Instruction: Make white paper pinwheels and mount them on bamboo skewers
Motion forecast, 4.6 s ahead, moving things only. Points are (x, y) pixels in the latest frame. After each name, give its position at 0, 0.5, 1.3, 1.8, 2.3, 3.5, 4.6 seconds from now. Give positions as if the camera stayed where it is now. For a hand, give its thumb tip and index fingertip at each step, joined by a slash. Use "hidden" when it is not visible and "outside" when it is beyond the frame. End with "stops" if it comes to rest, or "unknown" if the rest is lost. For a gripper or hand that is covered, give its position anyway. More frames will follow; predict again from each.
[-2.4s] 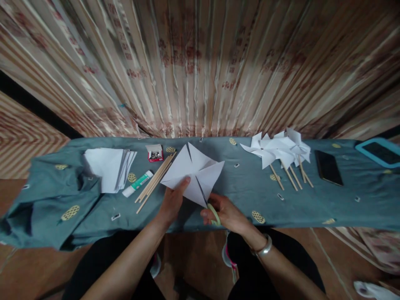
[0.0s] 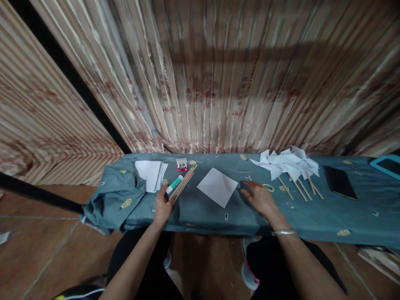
green and white glue stick: (175, 183) (176, 180) (176, 181) (202, 190) (226, 179) (227, 171) (220, 174)
white glue stick cap: (169, 191) hidden hidden (194, 197) (197, 191) (191, 184) (191, 184)
left hand: (174, 194)/(169, 183) (174, 186)/(175, 177) (174, 188)/(174, 184) (200, 196)/(204, 197) (201, 191)/(204, 190) (222, 203)/(223, 191) (223, 204)/(224, 191)
right hand: (244, 188)/(243, 183) (230, 181)/(228, 178) (234, 179)/(233, 175) (206, 193)/(204, 188) (230, 177)/(229, 183) (224, 174)/(227, 176) (218, 179)/(222, 179)

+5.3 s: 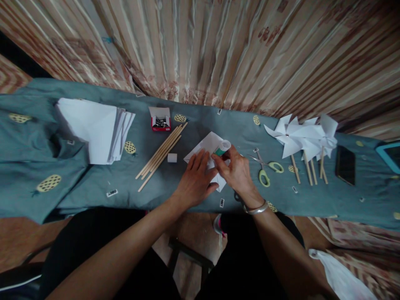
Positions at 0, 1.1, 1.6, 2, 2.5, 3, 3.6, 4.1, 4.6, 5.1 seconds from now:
green and white glue stick: (221, 150) (225, 153) (227, 153) (226, 154) (224, 154) (246, 145) (218, 161) (207, 166) (202, 170) (181, 172)
white glue stick cap: (172, 157) (172, 157) (172, 157) (172, 157) (172, 157) (172, 157) (173, 156) (183, 166) (184, 172) (161, 179)
left hand: (216, 185)/(218, 170) (216, 185)/(219, 168) (217, 185)/(220, 168) (216, 185)/(219, 169) (216, 185)/(220, 169) (211, 183)/(216, 160) (175, 161)/(178, 154) (189, 175)/(188, 162) (188, 178)/(190, 168) (170, 183)/(168, 171)
right hand: (213, 155)/(218, 154) (217, 160)/(221, 158) (219, 159)/(224, 158) (218, 160)/(222, 156) (220, 158)/(221, 148) (251, 143)/(246, 147) (225, 162)/(222, 158) (213, 171)/(214, 163) (205, 175)/(205, 168) (202, 183)/(199, 175)

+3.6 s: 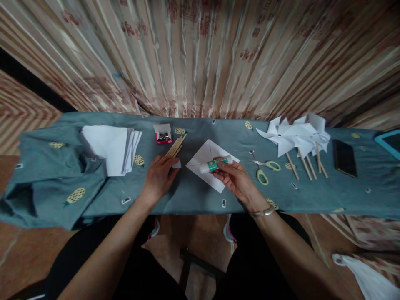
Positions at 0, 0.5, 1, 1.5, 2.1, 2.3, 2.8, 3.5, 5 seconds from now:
green and white glue stick: (216, 164) (206, 170) (202, 174) (184, 178) (153, 164) stops
white glue stick cap: (176, 164) (185, 172) (186, 176) (167, 184) (145, 177) (138, 175) stops
left hand: (178, 168)/(180, 162) (190, 178)/(189, 168) (190, 181)/(191, 172) (175, 187)/(173, 177) (159, 178)/(154, 162) (199, 188)/(204, 180) (210, 183)/(212, 181) (208, 172)/(210, 175) (208, 170)/(208, 174)
right hand: (219, 164)/(218, 161) (210, 173)/(211, 166) (203, 176)/(204, 171) (201, 183)/(199, 178) (231, 186)/(221, 176) (230, 186)/(221, 175) (228, 187)/(221, 174) (224, 186)/(217, 171) (219, 174)/(211, 165)

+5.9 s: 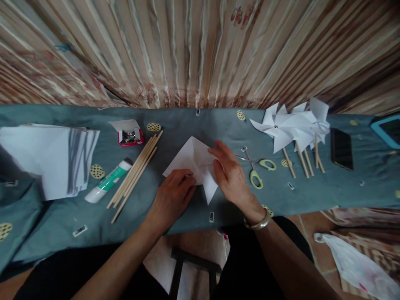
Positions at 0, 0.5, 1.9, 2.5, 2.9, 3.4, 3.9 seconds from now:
white paper pinwheel sheet: (197, 166) (197, 175) (199, 175) (199, 174) stops
left hand: (191, 185)/(195, 183) (176, 183)/(185, 179) (192, 197)/(193, 201) (193, 200)/(196, 194) stops
right hand: (217, 162)/(207, 151) (217, 172)/(217, 160) (214, 194)/(211, 197) (208, 199)/(197, 188) (206, 198)/(198, 186) (205, 197)/(196, 186) (204, 193)/(196, 182)

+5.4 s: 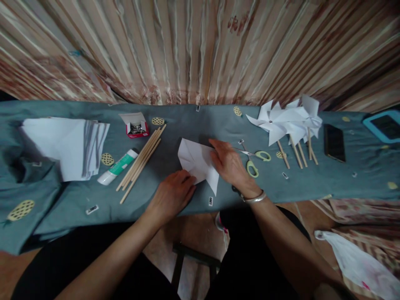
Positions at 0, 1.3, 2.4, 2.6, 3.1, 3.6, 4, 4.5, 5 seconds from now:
white paper pinwheel sheet: (199, 163) (191, 172) stops
left hand: (193, 184)/(195, 183) (189, 197)/(190, 199) (189, 204)/(196, 194) stops
right hand: (213, 151)/(207, 140) (215, 186)/(202, 177) (201, 183)/(198, 183) (201, 183)/(198, 183) (199, 183)/(194, 183) (199, 184)/(190, 180) stops

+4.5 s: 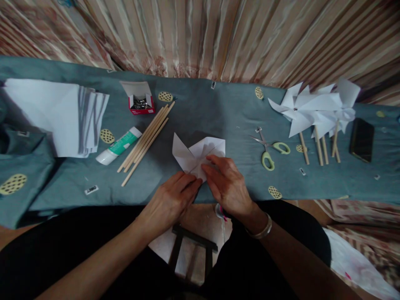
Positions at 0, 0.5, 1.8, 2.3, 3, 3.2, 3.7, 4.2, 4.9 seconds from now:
white paper pinwheel sheet: (198, 159) (198, 159) (197, 159) (203, 160) (210, 167) (211, 164) (211, 162) (209, 161) (207, 161)
left hand: (197, 191)/(204, 182) (195, 192)/(202, 182) (199, 190)/(202, 182) (198, 188)/(201, 183) (185, 163)/(199, 157) (211, 194)/(212, 188) (206, 190)/(207, 189) (206, 192)/(206, 191) (207, 193)/(213, 188)
right hand: (209, 175)/(199, 168) (207, 175)/(197, 167) (206, 172)/(194, 165) (223, 144)/(212, 128) (234, 178)/(230, 167) (234, 175)/(233, 160) (238, 177)/(230, 163) (221, 175)/(219, 171) (218, 171)/(211, 172)

